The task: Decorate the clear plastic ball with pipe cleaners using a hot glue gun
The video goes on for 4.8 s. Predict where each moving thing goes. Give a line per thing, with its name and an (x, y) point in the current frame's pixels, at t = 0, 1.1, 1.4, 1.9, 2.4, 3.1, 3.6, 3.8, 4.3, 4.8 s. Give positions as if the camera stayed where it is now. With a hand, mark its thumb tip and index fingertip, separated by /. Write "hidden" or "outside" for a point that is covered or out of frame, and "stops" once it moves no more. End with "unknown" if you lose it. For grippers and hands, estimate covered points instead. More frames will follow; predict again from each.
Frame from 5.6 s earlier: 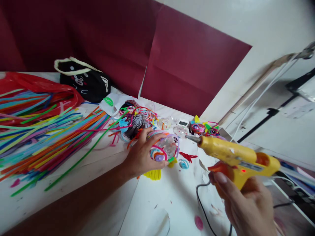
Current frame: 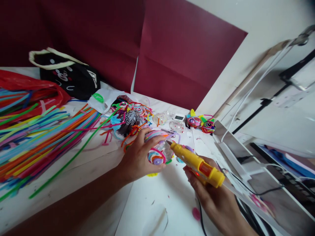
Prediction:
clear plastic ball decorated with pipe cleaners: (158, 147) (161, 146) (161, 148) (163, 151) (163, 152) (162, 152) (162, 151) (163, 151) (164, 150) (166, 152)
yellow hot glue gun: (198, 165) (187, 189) (185, 188) stops
right hand: (190, 178)/(188, 165) (189, 196)/(190, 202) (195, 176)/(193, 174) (172, 144)/(173, 144) (169, 144)/(171, 146) (168, 145)/(171, 146) (170, 146)/(172, 145) (170, 146)/(172, 145) (182, 138)/(179, 138) (181, 143)/(176, 139)

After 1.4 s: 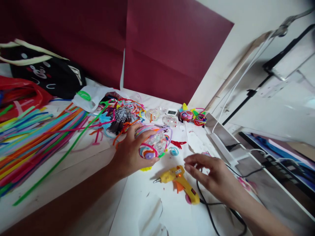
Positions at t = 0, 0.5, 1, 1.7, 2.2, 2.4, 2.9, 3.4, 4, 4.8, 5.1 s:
clear plastic ball decorated with pipe cleaners: (153, 142) (154, 145) (154, 146) (154, 146) (154, 146) (154, 146) (155, 144) (156, 146) (155, 147) (157, 150) (159, 150)
left hand: (154, 156)/(154, 132) (155, 160)/(157, 137) (155, 160)/(156, 137) (154, 159)/(154, 137) (154, 160)/(154, 138) (154, 160)/(153, 138) (154, 159)/(152, 136) (156, 159)/(152, 136) (155, 161)/(153, 137) (155, 164)/(155, 141) (157, 166)/(155, 142)
right hand: (185, 166)/(183, 165) (162, 137)/(163, 138) (160, 138)/(162, 140) (159, 140)/(162, 140) (160, 140)/(163, 139) (161, 140)/(163, 139) (172, 131)/(169, 131) (172, 136)/(166, 133) (167, 146)/(156, 142) (167, 147)/(159, 143) (173, 144)/(165, 141)

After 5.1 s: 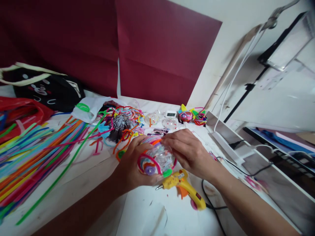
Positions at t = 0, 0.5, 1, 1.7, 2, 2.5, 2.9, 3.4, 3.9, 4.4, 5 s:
clear plastic ball decorated with pipe cleaners: (157, 157) (157, 157) (159, 161) (149, 150) (147, 147) (148, 146) (147, 144) (150, 128) (171, 112) (166, 119) (171, 124)
left hand: (157, 172)/(152, 148) (159, 174)/(149, 149) (159, 185)/(149, 151) (149, 167)/(132, 140) (144, 161)/(129, 136) (139, 160)/(128, 136) unknown
right hand: (171, 149)/(162, 147) (176, 149)/(165, 143) (180, 146)/(170, 143) (165, 150)/(159, 130) (156, 166)/(156, 127) (150, 174)/(157, 125) (149, 169)/(155, 126) (156, 154)/(157, 112) (176, 135)/(180, 99) (170, 143)/(174, 97) (173, 151)/(181, 99)

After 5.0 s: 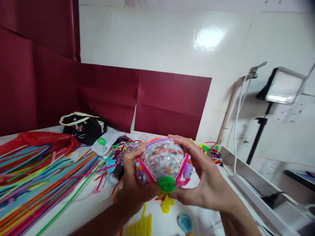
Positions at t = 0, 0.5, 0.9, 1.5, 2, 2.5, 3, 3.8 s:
clear plastic ball decorated with pipe cleaners: (164, 163) (162, 164) (163, 162) (163, 163) (165, 160) (164, 161) (160, 161) (155, 156)
left hand: (163, 183)/(144, 154) (161, 191)/(143, 152) (162, 193)/(142, 149) (161, 191)/(139, 144) (160, 184)/(142, 140) (161, 189)/(145, 145) (162, 192)/(142, 146) (155, 179)/(137, 142)
right hand: (168, 196)/(172, 140) (165, 195)/(173, 141) (171, 186)/(176, 140) (171, 185)/(175, 139) (173, 183)/(177, 139) (170, 184)/(176, 140) (165, 188)/(173, 140) (171, 200)/(179, 127)

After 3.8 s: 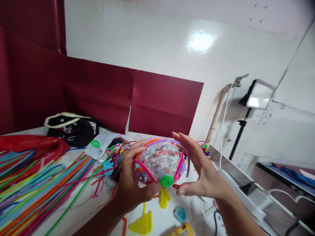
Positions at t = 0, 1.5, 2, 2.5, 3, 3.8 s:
clear plastic ball decorated with pipe cleaners: (160, 162) (162, 162) (160, 162) (163, 166) (168, 177) (172, 181)
yellow hot glue gun: (182, 231) hidden hidden hidden (239, 183) (237, 186)
left hand: (161, 182)/(144, 150) (165, 177)/(149, 150) (160, 176)/(147, 151) (164, 182)/(151, 154) (169, 197)/(159, 161) (171, 206)/(160, 163)

